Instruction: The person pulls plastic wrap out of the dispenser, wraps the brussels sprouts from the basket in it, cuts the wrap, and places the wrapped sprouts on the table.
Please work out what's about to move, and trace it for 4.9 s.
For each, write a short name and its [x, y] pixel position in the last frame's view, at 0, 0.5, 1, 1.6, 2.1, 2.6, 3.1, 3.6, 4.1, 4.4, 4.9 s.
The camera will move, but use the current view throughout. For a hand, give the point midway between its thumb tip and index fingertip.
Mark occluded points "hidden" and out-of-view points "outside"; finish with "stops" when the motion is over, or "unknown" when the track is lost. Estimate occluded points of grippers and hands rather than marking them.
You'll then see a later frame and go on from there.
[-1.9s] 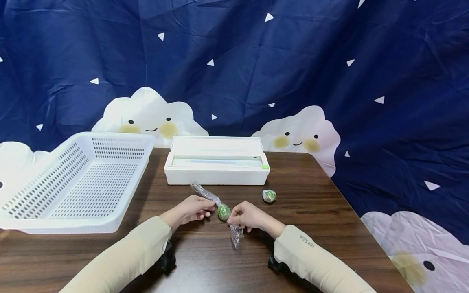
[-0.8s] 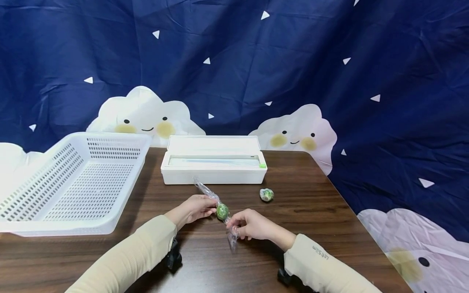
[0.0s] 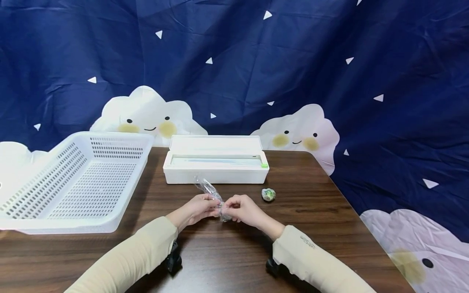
right hand: [228, 211] [227, 205] [228, 204] [229, 206] [228, 210] [228, 207] [226, 208] [226, 208] [228, 205] stops

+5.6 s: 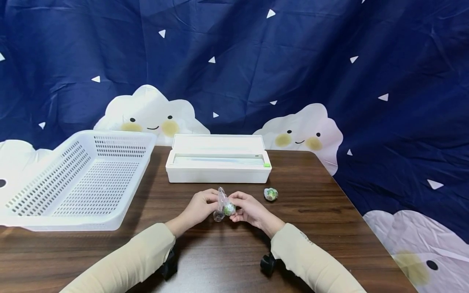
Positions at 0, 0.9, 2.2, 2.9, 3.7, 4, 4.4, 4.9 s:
brussels sprout in plastic wrap: [229, 209] [226, 205] [224, 210] [223, 209] [222, 204] stops

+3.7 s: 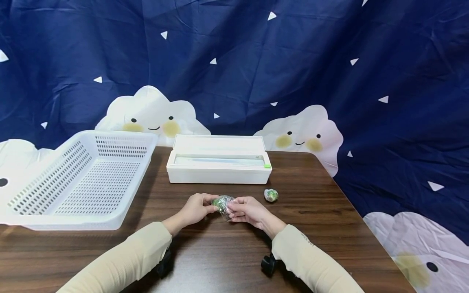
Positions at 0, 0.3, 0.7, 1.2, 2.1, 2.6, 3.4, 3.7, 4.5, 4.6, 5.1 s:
left hand: [225, 203] [224, 202] [223, 201] [226, 202] [225, 198] [228, 200] [226, 201] [226, 200] [221, 195] stops
right hand: [234, 206] [233, 206] [233, 205] [232, 203] [229, 195] [228, 196] [226, 200] [227, 200] [224, 195] stops

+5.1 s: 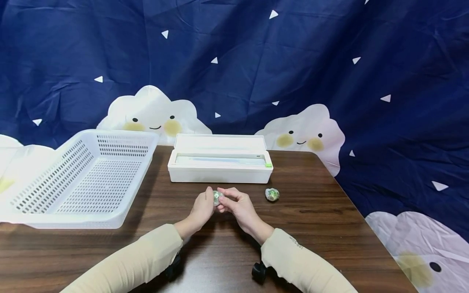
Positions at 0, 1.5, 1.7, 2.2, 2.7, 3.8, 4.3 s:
brussels sprout in plastic wrap: [217, 198] [224, 198] [224, 198] [226, 196] [237, 192] [251, 194] hidden
left hand: [218, 194] [229, 199] [229, 199] [228, 202] [225, 190] [217, 188] unknown
right hand: [224, 194] [233, 192] [233, 192] [232, 192] [243, 187] [255, 192] unknown

